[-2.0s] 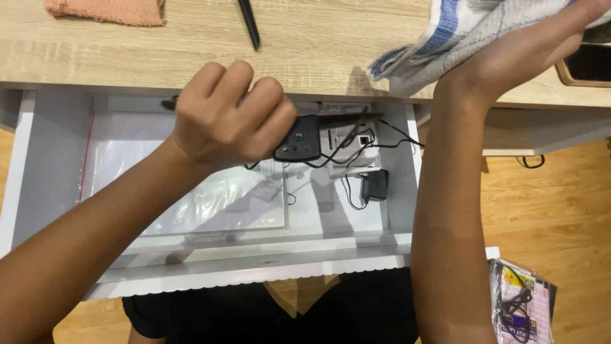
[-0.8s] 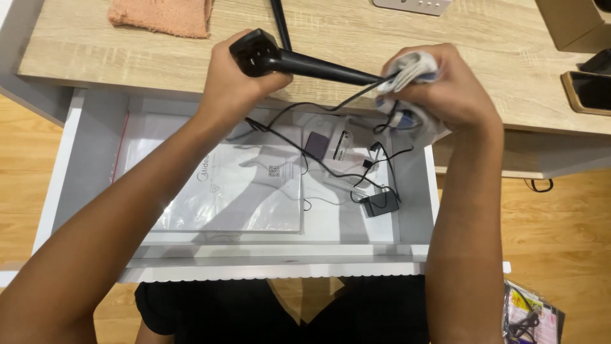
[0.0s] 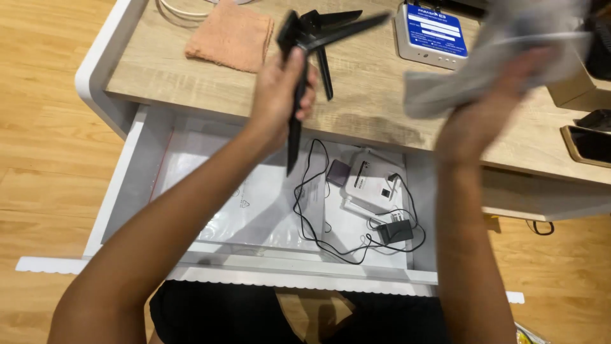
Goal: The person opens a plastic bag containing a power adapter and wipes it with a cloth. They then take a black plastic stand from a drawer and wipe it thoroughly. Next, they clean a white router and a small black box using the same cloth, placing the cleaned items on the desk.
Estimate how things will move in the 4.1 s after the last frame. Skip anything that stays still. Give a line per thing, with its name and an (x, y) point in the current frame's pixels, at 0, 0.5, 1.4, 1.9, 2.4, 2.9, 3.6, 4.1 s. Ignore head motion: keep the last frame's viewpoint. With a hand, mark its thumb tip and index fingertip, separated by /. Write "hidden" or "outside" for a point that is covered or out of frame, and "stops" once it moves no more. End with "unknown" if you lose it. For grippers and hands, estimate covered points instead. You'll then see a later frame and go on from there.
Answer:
black plastic V-shaped stand: (304, 48) (359, 110) (344, 170) (224, 176) (316, 133) (334, 178) (295, 107) (255, 80)
white and blue checked cloth: (492, 57) (407, 111) (391, 114) (364, 102) (474, 98) (330, 130) (373, 136) (286, 183)
left hand: (300, 52)/(309, 59) (361, 122)/(368, 127) (325, 180)/(342, 150) (305, 175)/(304, 171) (285, 131)/(299, 123) (308, 166)/(321, 158) (289, 131)/(298, 111) (233, 108)/(241, 74)
right hand: (535, 67)/(549, 35) (387, 110)/(384, 114) (416, 101)/(391, 108) (310, 158)/(315, 113) (557, 97)/(531, 48) (327, 122)/(306, 121) (425, 117)/(402, 84) (281, 175)/(279, 203)

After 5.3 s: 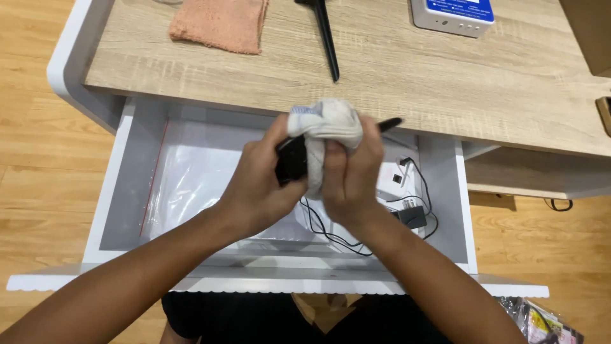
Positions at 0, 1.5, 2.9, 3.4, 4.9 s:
black plastic V-shaped stand: (294, 158) (274, 128) (236, 87) (223, 68) (322, 29)
white and blue checked cloth: (325, 129) (359, 107) (450, 85) (241, 157) (385, 118)
left hand: (309, 174)/(315, 130) (248, 103)/(299, 122) (212, 70)/(273, 68) (190, 55)/(250, 80) (362, 33)/(377, 28)
right hand: (336, 137)/(321, 120) (377, 122)/(386, 109) (488, 93)/(484, 62) (274, 164)/(245, 135) (391, 117)/(375, 97)

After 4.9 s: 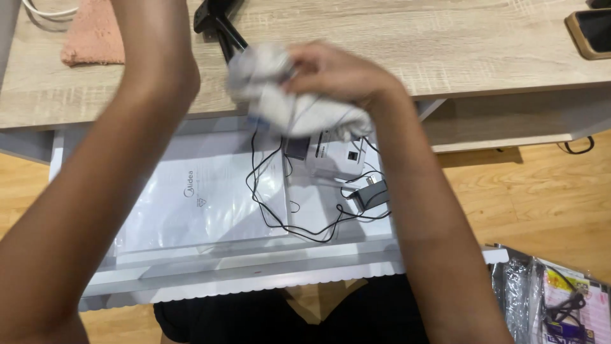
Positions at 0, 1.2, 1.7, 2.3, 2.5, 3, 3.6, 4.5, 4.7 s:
white and blue checked cloth: (282, 97) (396, 40) (381, 39) (382, 42) (385, 37) (378, 38) (356, 17) (220, 84) (180, 85)
black power adapter with cord: (372, 196) (356, 203) (250, 158) (225, 176) stops
white router with antennas: (338, 155) (338, 155) (338, 155) (338, 155) (350, 153) (340, 162) (235, 97) (240, 117) (255, 62)
left hand: (220, 14)/(236, 3) (353, 208)/(352, 195) (245, 168)/(248, 147) (295, 159)/(309, 150) (333, 193)/(365, 141) (316, 146)/(333, 147) (162, 93)/(181, 102) (219, 131)/(229, 114) (193, 121)/(198, 106)
right hand: (286, 96)/(266, 78) outside outside outside outside outside outside (227, 95)/(220, 50) (196, 102)/(171, 59)

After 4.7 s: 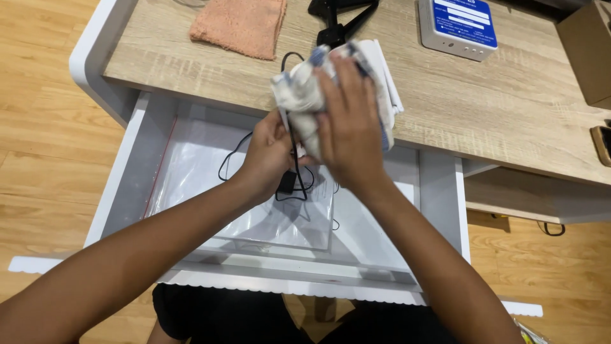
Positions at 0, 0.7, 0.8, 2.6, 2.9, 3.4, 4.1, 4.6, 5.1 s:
white and blue checked cloth: (320, 94) (415, 64) (417, 87) (447, 155) (317, 116) (341, 94) (312, 146) (447, 100) (376, 95)
white router with antennas: (368, 91) (356, 110) (364, 120) (305, 119) (308, 161) (324, 146) (297, 115) (362, 75) (351, 130)
left hand: (302, 125)/(304, 113) (319, 130)/(321, 127) (322, 133)/(328, 123) (241, 75)/(307, 79) (277, 107)/(320, 109) (276, 98)/(326, 104) (248, 75)/(301, 71) (286, 83)/(267, 68) (334, 150)/(329, 138)
right hand: (326, 111)/(324, 70) (402, 72)/(399, 69) (418, 76)/(404, 94) (373, 130)/(390, 145) (334, 152)/(343, 84) (336, 145)/(334, 87) (279, 185)/(312, 124) (389, 115)/(402, 97) (380, 132)/(395, 93)

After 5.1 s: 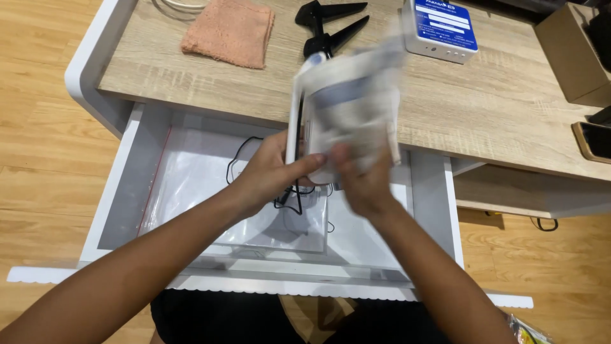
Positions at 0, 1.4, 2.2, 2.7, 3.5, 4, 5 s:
white and blue checked cloth: (353, 100) (374, 97) (399, 64) (376, 125) (351, 121) (377, 102) (405, 95)
white router with antennas: (329, 134) (333, 133) (349, 106) (299, 65) (237, 37) (258, 56) (254, 57)
left hand: (318, 154)/(315, 142) (320, 171)/(325, 144) (310, 139)/(313, 119) (280, 106)/(279, 77) (237, 69)/(236, 47) (239, 66)/(238, 60) (230, 48)/(199, 51)
right hand: (358, 135)/(373, 97) (348, 134)/(368, 100) (394, 93)/(409, 63) (406, 96)/(373, 88) (343, 125)/(331, 106) (351, 114)/(360, 128) (394, 89)/(392, 104)

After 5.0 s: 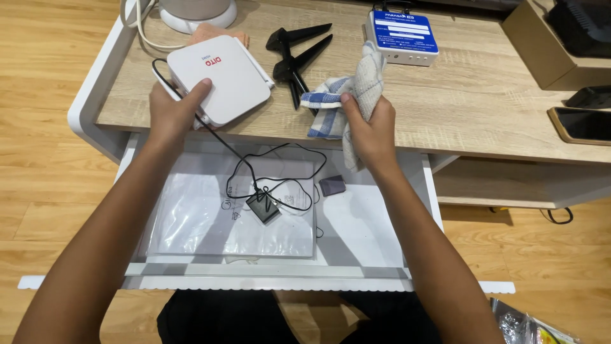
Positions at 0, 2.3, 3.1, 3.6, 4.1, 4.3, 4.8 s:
white and blue checked cloth: (355, 97) (266, 168) (263, 165) (278, 151) (306, 116) (313, 96) (239, 157)
black power adapter with cord: (263, 206) (277, 193) (275, 190) (285, 176) (307, 154) (285, 139) (255, 108)
white router with antennas: (220, 80) (185, 108) stops
right hand: (343, 93)/(346, 106) (284, 204)/(273, 164) (284, 195)/(269, 156) (289, 188)/(283, 139) (307, 145)/(305, 122) (299, 140)/(299, 115) (247, 184)/(238, 145)

